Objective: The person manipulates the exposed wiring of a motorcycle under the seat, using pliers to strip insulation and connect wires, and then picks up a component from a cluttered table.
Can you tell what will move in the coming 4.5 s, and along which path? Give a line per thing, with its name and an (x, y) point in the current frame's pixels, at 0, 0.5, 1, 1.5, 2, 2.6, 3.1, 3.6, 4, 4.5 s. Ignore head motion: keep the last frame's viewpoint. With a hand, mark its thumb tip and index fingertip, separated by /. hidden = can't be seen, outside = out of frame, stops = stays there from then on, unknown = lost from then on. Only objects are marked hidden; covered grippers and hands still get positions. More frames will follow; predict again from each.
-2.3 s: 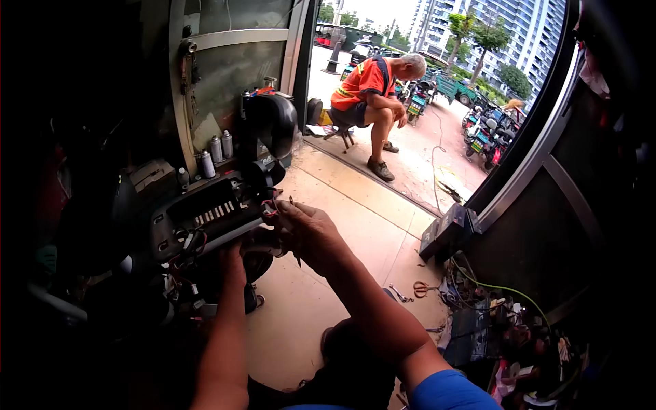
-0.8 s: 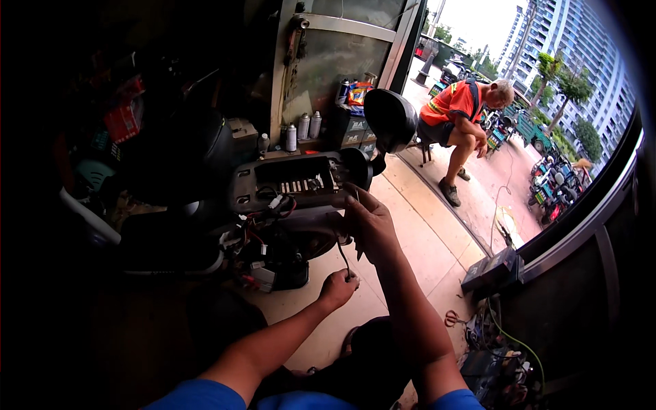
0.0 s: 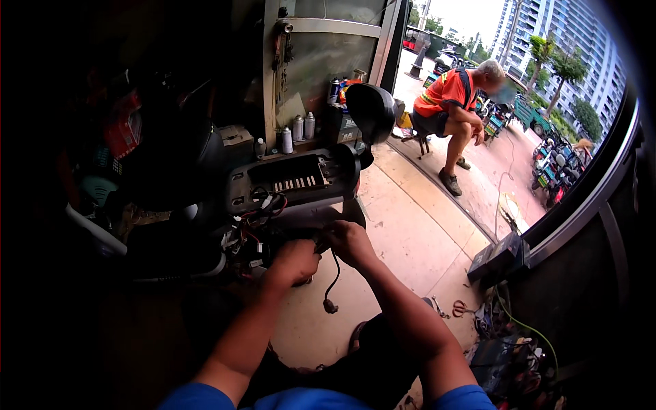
black cable with plug connectors: (336, 273) (342, 259) (339, 257) (329, 257) (331, 245) (337, 247) (342, 246) (339, 260) (324, 247) hidden
left hand: (319, 257)/(312, 253) (300, 190)/(303, 178) (305, 192)/(307, 183) (307, 196)/(310, 189) (307, 192)/(314, 183) (304, 197)/(315, 181) (301, 198)/(304, 183) (300, 197)/(297, 187) stops
right hand: (326, 234)/(329, 229) (325, 238)/(329, 239) (332, 247)/(333, 248) (326, 226)/(326, 219) (329, 220)/(330, 218) (334, 217)/(332, 217) (339, 214)/(339, 214) (329, 228)/(328, 220) (318, 211)/(318, 214) (313, 211)/(316, 208)

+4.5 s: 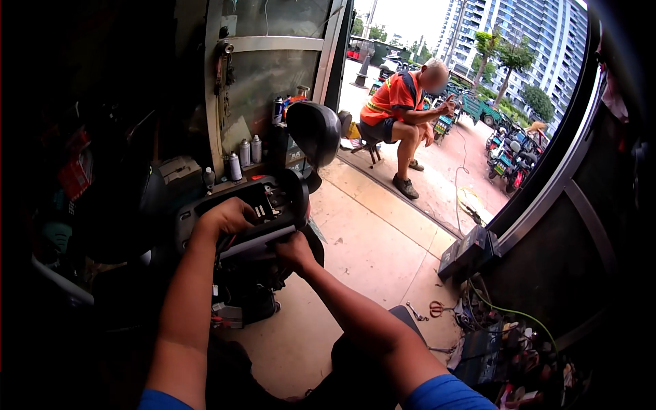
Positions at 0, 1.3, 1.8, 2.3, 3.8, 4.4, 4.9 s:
black cable with plug connectors: hidden hidden (300, 286) (293, 287) (347, 307) (349, 307) (306, 331)
left hand: (251, 228)/(255, 220) (254, 228)/(253, 219) (259, 227)/(263, 216) (260, 225)/(262, 218) (324, 260)/(322, 248) (344, 276)/(341, 268) (310, 290)/(299, 281)
right hand: (270, 240)/(273, 236) (273, 241)/(285, 245) (278, 243)/(286, 249) (271, 245)/(272, 244) (322, 266)/(316, 269) (434, 265)/(425, 269) (381, 378)/(383, 378)

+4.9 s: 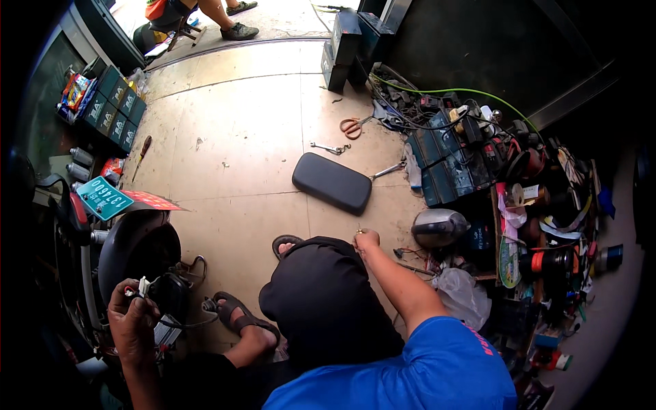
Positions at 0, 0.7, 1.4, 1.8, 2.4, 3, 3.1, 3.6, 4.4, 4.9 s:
black cable with plug connectors: (184, 325) (200, 321) (185, 314) (192, 305) (231, 303) (203, 307) (208, 305) (209, 309) (189, 264) (138, 252)
stubby yellow and black screwdriver: (360, 233) (384, 189) (384, 189) (384, 189) (384, 189) hidden hidden hidden hidden hidden
left hand: (139, 294)/(136, 282) (162, 309)/(157, 290) (146, 266)/(152, 246) (160, 256)/(165, 238) (184, 294)/(162, 223) (150, 285)/(156, 260) (159, 293)/(165, 263) (165, 281)/(182, 268) (202, 302)/(213, 278) (164, 285)/(170, 272)
right hand: (353, 236)/(355, 235) (336, 247)/(347, 239) (395, 329)/(397, 326) (394, 318)/(398, 316) (331, 236)/(313, 187) (152, 250)/(167, 225) (153, 244)/(167, 222) (172, 216)/(177, 201) (184, 153)/(192, 140) (321, 89)/(310, 88)

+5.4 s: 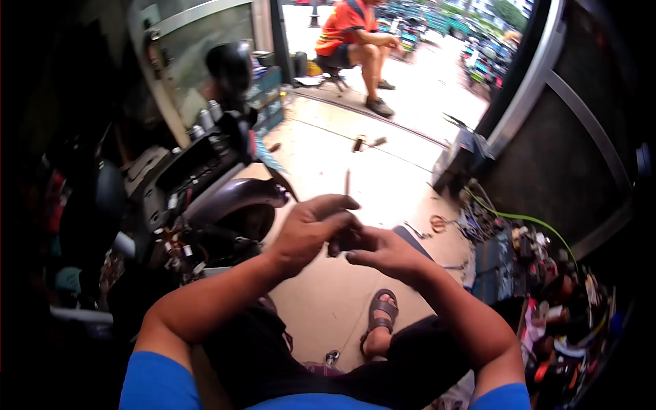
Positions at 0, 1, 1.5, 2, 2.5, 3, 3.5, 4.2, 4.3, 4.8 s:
black cable with plug connectors: (347, 184) (238, 192) (241, 218) (246, 245) (253, 275) (248, 292) (263, 270) (268, 284) (269, 281) (270, 276)
left hand: (348, 215)/(356, 210) (160, 300)/(148, 287) outside outside (204, 337)/(197, 319) (208, 357)/(206, 339) (245, 314)/(241, 315) (264, 318)/(262, 323) (265, 320)/(263, 324) (260, 326)/(260, 329)
right hand: (349, 253)/(341, 236) (223, 230)/(211, 218) (235, 243)/(217, 236) (248, 238)/(237, 232) (282, 301)/(252, 293) (284, 318)/(269, 321) (289, 289)/(272, 297) (304, 276)/(289, 278) (302, 275)/(289, 278) (300, 278)/(292, 284)

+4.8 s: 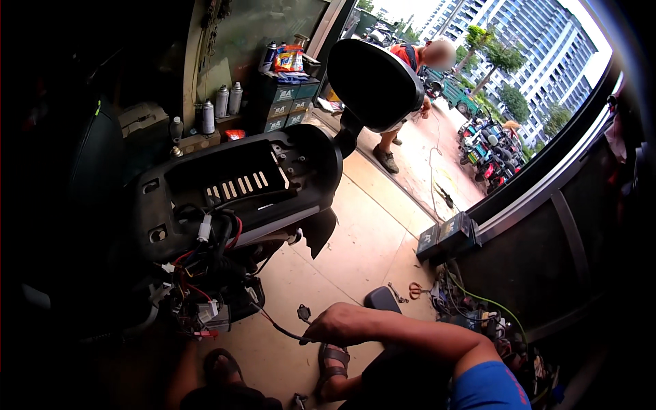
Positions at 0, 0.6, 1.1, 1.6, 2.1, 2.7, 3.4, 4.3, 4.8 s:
black cable with plug connectors: (278, 327) (298, 317) (336, 332) (390, 306) (357, 313) (338, 287) (342, 288) (340, 279) (338, 302)
metal cutting pliers: hidden hidden outside (457, 274) (362, 308) (399, 241) (384, 258) (343, 292) (344, 301)
left hand: (214, 350)/(211, 352) (192, 404)/(192, 403) outside (415, 337)/(415, 322) (362, 283)/(370, 291) (349, 270)/(352, 244) (346, 273)/(351, 249) (346, 279)/(353, 267) (339, 266)/(348, 260)
right hand: (317, 337)/(305, 340) (332, 331)/(319, 333) (349, 342)/(319, 306) (441, 274)/(408, 258) (363, 344)/(345, 334) (396, 244)/(378, 242) (381, 275)/(373, 253) (365, 295)/(357, 284) (356, 300)/(359, 296)

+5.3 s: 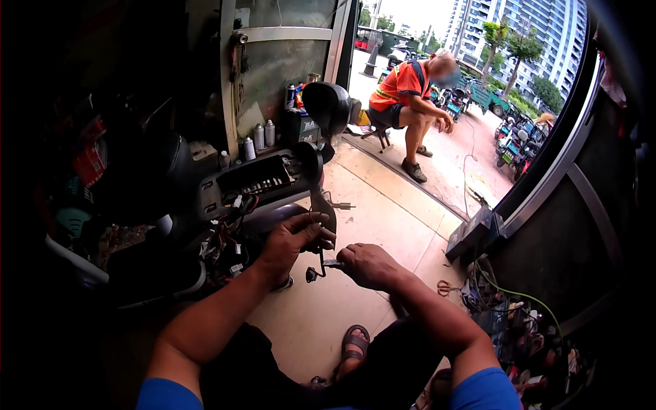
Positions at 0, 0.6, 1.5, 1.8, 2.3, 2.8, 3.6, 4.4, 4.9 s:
black cable with plug connectors: (321, 254) (329, 243) (330, 231) (329, 238) (327, 237) stops
metal cutting pliers: (334, 263) (340, 255) stops
left hand: (317, 225)/(326, 220) (329, 236)/(340, 237) (330, 233)/(340, 242) (327, 234)/(335, 241) stops
right hand: (341, 265)/(346, 262) (349, 257)/(355, 254) (348, 255)/(353, 255) (346, 252)/(356, 252) (347, 254)/(355, 255) (345, 254)/(356, 257) (345, 254)/(345, 249) (344, 256)/(346, 251) (342, 258)/(355, 259)

